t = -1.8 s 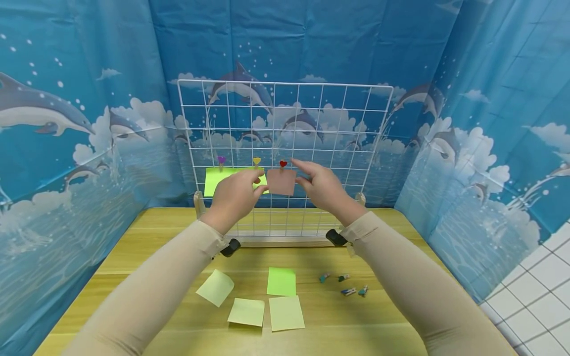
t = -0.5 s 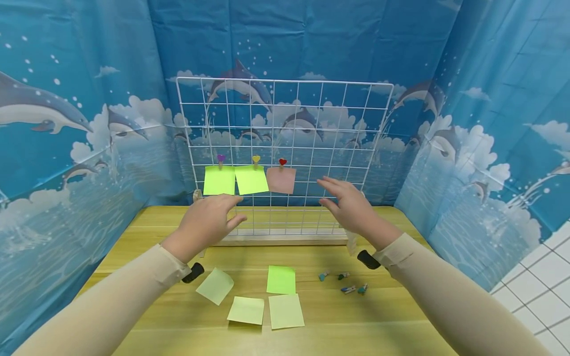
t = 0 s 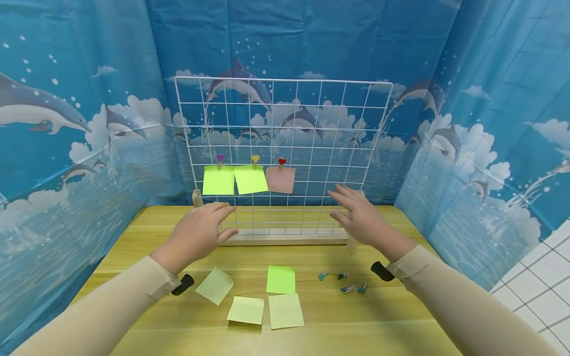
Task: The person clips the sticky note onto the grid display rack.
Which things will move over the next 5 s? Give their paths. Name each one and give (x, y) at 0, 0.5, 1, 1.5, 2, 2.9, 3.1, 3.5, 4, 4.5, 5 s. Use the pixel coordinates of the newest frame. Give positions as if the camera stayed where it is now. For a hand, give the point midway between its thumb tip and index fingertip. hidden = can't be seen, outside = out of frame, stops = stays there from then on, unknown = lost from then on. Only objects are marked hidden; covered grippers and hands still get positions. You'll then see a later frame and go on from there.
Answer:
left hand: (246, 220) (241, 227) (234, 235) (231, 241) (229, 249) (228, 264) (229, 268) (229, 273) (230, 275) stops
right hand: (338, 202) (345, 213) (349, 224) (351, 230) (354, 237) (359, 252) (360, 255) (361, 261) (362, 267) (362, 279) (364, 284)

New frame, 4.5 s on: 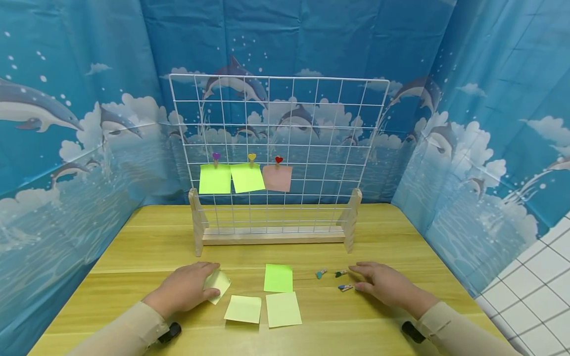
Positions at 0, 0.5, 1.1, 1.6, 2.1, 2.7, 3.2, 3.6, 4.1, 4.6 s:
right hand: (360, 277) (362, 282) (365, 288) (368, 290) (370, 290) (370, 290) stops

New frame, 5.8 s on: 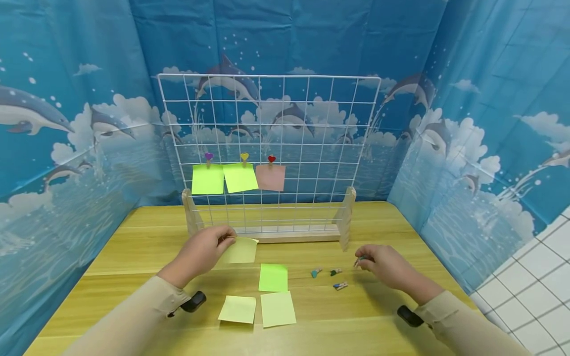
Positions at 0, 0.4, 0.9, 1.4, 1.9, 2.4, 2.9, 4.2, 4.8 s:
pale yellow sticky note: (240, 250) (255, 238) (274, 227) (286, 212) (294, 201) (299, 192) (300, 184) (302, 179) (301, 178)
teal heart clothespin: (360, 260) (356, 250) (354, 238) (351, 226) (350, 212) (347, 201) (336, 190) (314, 165) (310, 163)
left hand: (244, 241) (260, 228) (279, 215) (290, 201) (297, 188) (302, 176) (304, 166) stops
right hand: (365, 262) (364, 251) (364, 237) (363, 225) (362, 212) (359, 202) (348, 190) (324, 166) (319, 162)

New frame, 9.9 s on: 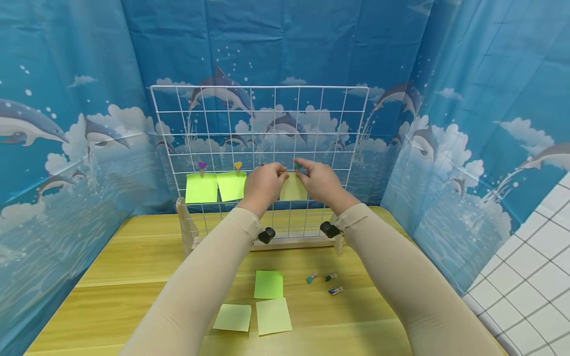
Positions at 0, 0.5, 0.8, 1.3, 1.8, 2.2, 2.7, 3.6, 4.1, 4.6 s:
left hand: (297, 173) (297, 173) (297, 173) (297, 173) (296, 182) (293, 195) (284, 210) (262, 241) (254, 253) (246, 266)
right hand: (303, 165) (303, 165) (302, 165) (305, 164) (311, 169) (316, 177) (321, 190) (328, 220) (330, 233) (332, 246)

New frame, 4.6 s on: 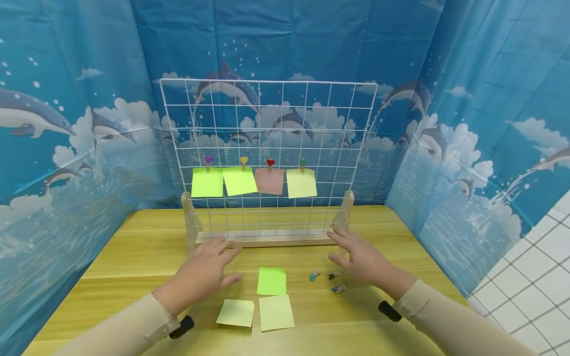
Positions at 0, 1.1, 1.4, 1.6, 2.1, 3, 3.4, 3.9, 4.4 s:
left hand: (251, 263) (241, 296) (240, 300) (240, 302) (239, 308) stops
right hand: (337, 244) (339, 270) (341, 275) (341, 278) (342, 282) (346, 292) stops

